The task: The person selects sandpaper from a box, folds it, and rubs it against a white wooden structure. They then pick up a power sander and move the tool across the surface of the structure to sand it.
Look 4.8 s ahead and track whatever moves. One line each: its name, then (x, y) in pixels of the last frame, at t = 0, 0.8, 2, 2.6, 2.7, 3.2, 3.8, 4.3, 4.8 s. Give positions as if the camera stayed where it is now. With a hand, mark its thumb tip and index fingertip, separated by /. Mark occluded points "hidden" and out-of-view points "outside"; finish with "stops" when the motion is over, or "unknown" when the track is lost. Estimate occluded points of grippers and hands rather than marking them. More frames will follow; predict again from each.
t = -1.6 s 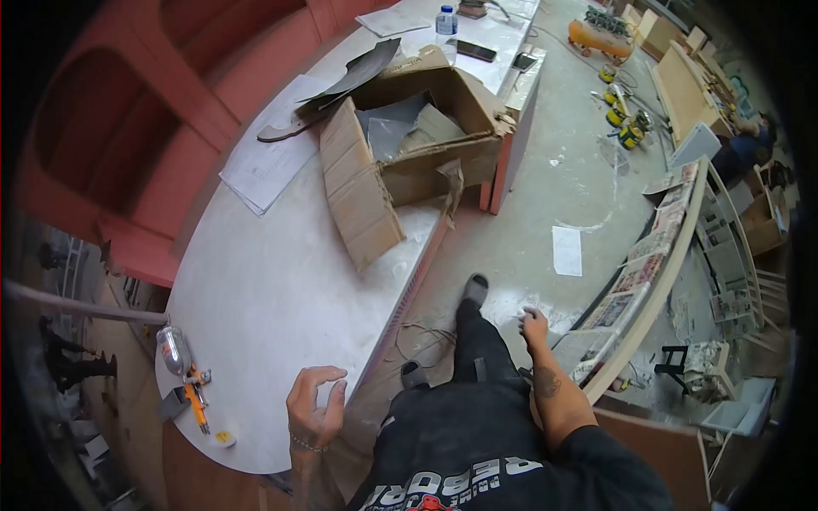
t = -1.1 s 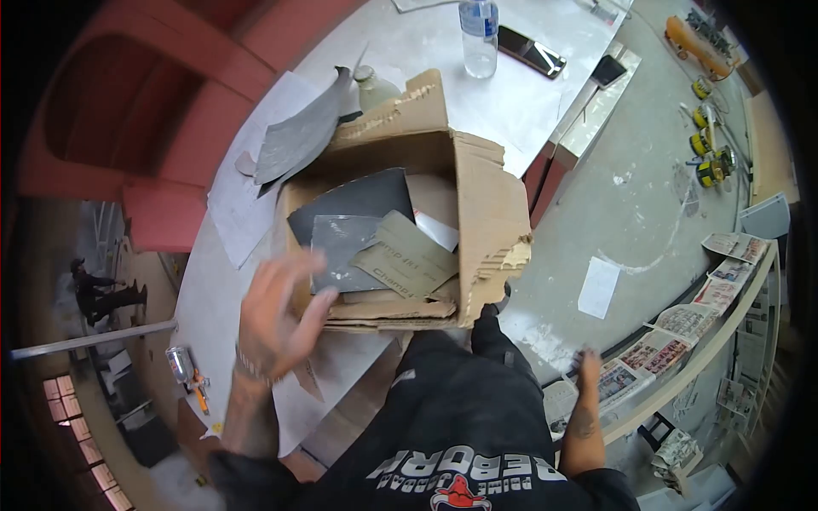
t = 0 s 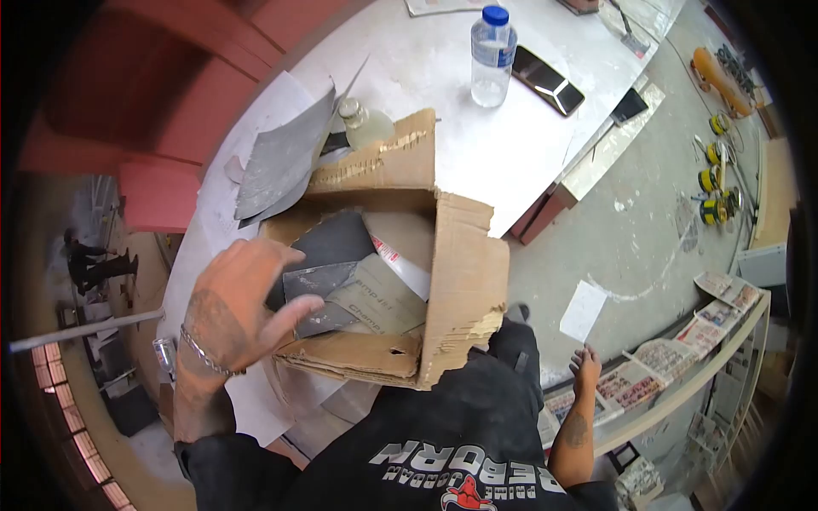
dark gray sandpaper sheet: (285, 156) (195, 126) (578, 248) (640, 275) (648, 304) (635, 355) (257, 416) (188, 423) (211, 464)
left hand: (307, 302)/(292, 251) (115, 178)/(107, 175) (462, 464)/(499, 506) (639, 325)/(645, 241) (646, 335)/(627, 259) (593, 419)/(584, 404) (258, 495)/(256, 490) outside (232, 506)/(234, 508)
right hand: (585, 347)/(584, 341) (603, 341)/(598, 340) (713, 251)/(670, 220) (693, 327)/(693, 301) (685, 333)/(687, 303) (724, 323)/(720, 317) (147, 365)/(138, 330) (112, 390)/(112, 387) (156, 449)/(153, 439)

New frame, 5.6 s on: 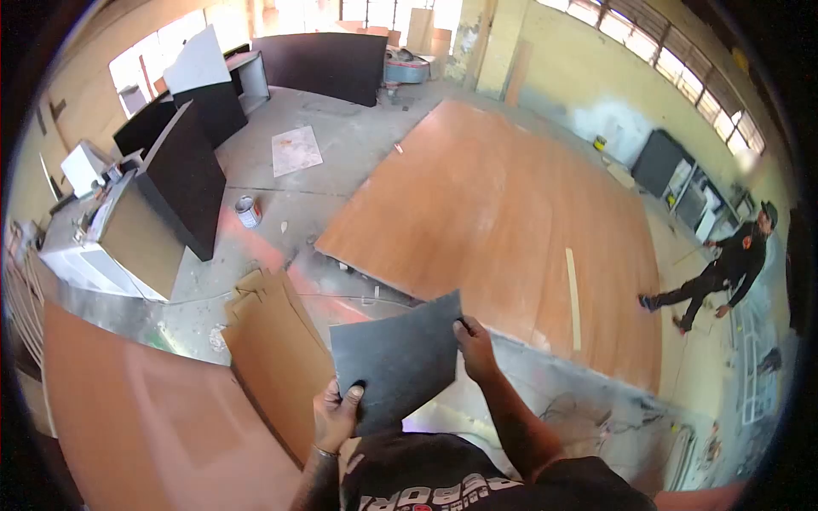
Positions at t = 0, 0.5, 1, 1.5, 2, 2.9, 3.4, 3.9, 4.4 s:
dark gray sandpaper sheet: (396, 362) (336, 216) (261, 129) (241, 112) (249, 91) (254, 69) (233, 67) (224, 70) (213, 74)
left hand: (358, 384)/(356, 373) (319, 214)/(316, 206) (253, 147)/(247, 140) (231, 114)/(232, 112) (239, 92)/(245, 88) (245, 71)/(249, 68) (226, 70)/(228, 66) (217, 73)/(219, 69) (204, 79)/(205, 76)
right hand: (456, 317)/(449, 313) (339, 199)/(319, 207) (271, 112)/(269, 107) (246, 103)/(249, 101) (254, 84)/(257, 86) (259, 66)/(260, 68) (237, 65)/(239, 65) (227, 68)/(229, 68) (210, 73)/(213, 73)

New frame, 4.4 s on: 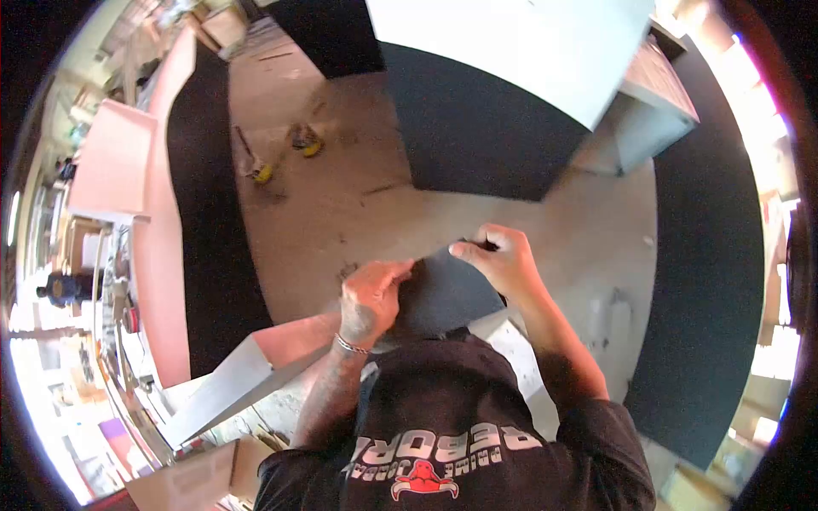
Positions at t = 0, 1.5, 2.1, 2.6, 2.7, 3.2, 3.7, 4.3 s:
dark gray sandpaper sheet: (447, 291) (184, 133) (156, 144) (144, 153) stops
left hand: (394, 272)/(407, 260) (167, 154)/(162, 150) (147, 171)/(143, 166) (142, 179)/(137, 175) (141, 178)/(136, 173) (144, 182)/(139, 178) (144, 178)/(138, 174) (129, 177)/(125, 171)
right hand: (455, 247)/(474, 254) (194, 124)/(190, 125) (160, 132)/(160, 132) (146, 131)/(142, 133) (150, 131)/(146, 133) (144, 134)/(143, 132) (141, 128)/(140, 128) (150, 139)/(151, 144)

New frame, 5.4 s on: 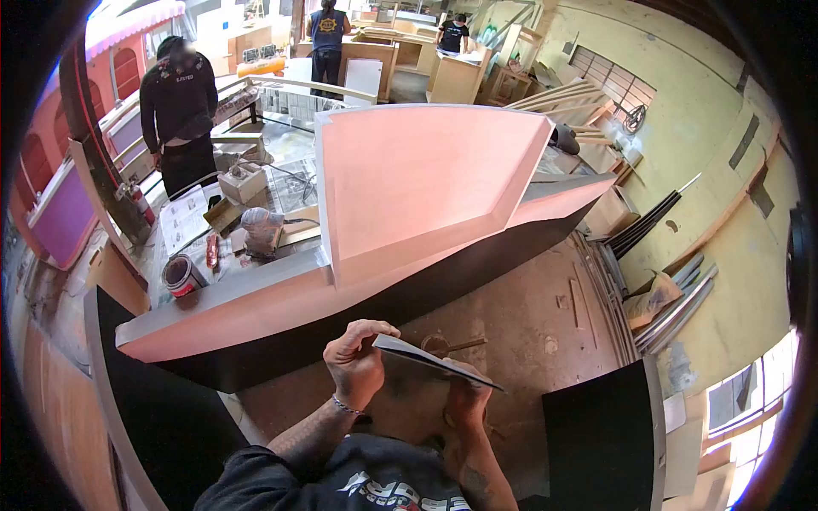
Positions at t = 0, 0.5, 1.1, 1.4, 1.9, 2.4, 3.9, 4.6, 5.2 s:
dark gray sandpaper sheet: (435, 362) (427, 351) (440, 360) (450, 370) (446, 359) (453, 372) (446, 353) (473, 387) (448, 411)
left hand: (377, 339)/(387, 327) (376, 326)/(382, 322) (382, 340)/(388, 330) (395, 344)/(396, 334) (389, 337)/(394, 329) (392, 355)/(400, 342) (427, 338)/(414, 319) (471, 376)/(467, 377) (448, 406)/(441, 404)
right hand: (455, 364)/(446, 362) (455, 370)/(453, 372) (463, 362)/(462, 363) (471, 361)/(468, 358) (482, 359)/(481, 356) (496, 368)/(494, 364) (465, 388)/(465, 386) (490, 411)/(484, 412) (473, 418)/(487, 418)

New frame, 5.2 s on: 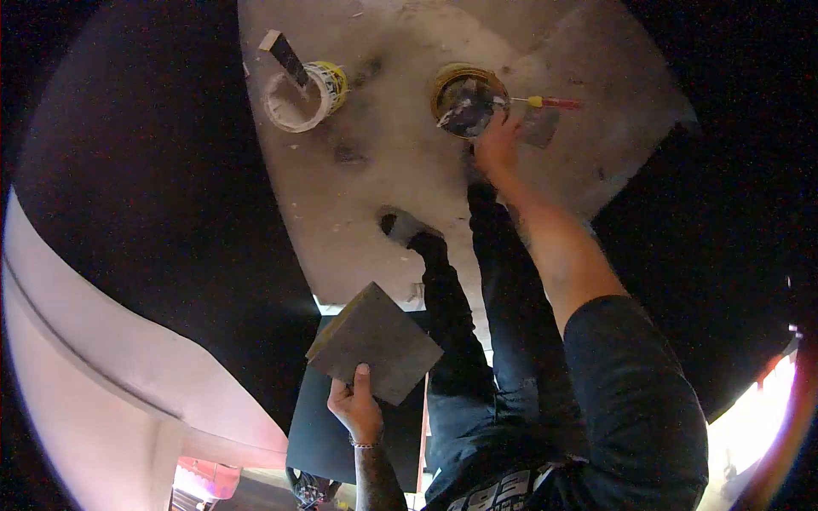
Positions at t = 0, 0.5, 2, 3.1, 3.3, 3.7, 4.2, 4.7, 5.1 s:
dark gray sandpaper sheet: (374, 344) (322, 421) outside outside outside outside outside outside outside
flat metal scraper blade: (468, 111) (392, 293) outside outside outside outside outside (339, 503) (319, 461)
left hand: (359, 362)/(353, 353) (308, 434)/(299, 424) outside outside outside outside outside outside outside
right hand: (475, 132)/(499, 107) (418, 353)/(424, 340) outside outside outside outside outside outside outside/(319, 509)

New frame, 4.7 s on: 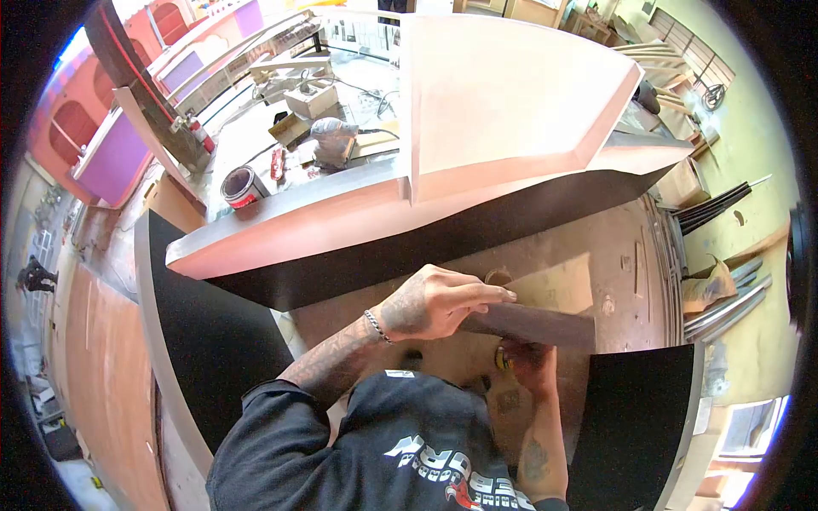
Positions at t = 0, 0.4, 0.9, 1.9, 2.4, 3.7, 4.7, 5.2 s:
dark gray sandpaper sheet: (530, 326) (514, 300) (480, 311) (510, 359) (556, 333) (533, 337) (537, 336) (525, 324)
flat metal scraper blade: (518, 350) (484, 335) (543, 383) (527, 421) (568, 390) (548, 395) (547, 396) (537, 399)
sandpaper half with tan backing: (552, 285) (549, 272) (536, 326) (527, 359) stops
left hand: (473, 300)/(503, 291) (463, 283)/(482, 270) (460, 311)/(462, 296) (507, 354)/(498, 351) (541, 331)/(529, 324) (521, 309)/(520, 302) (518, 306)/(515, 296) (494, 286)/(502, 281)
right hand: (506, 342)/(515, 322) (498, 340)/(503, 339) (539, 395)/(530, 394) (527, 427)/(529, 422) (555, 349)/(580, 330) (551, 332)/(554, 320) (550, 329)/(553, 323) (550, 342)/(546, 339)

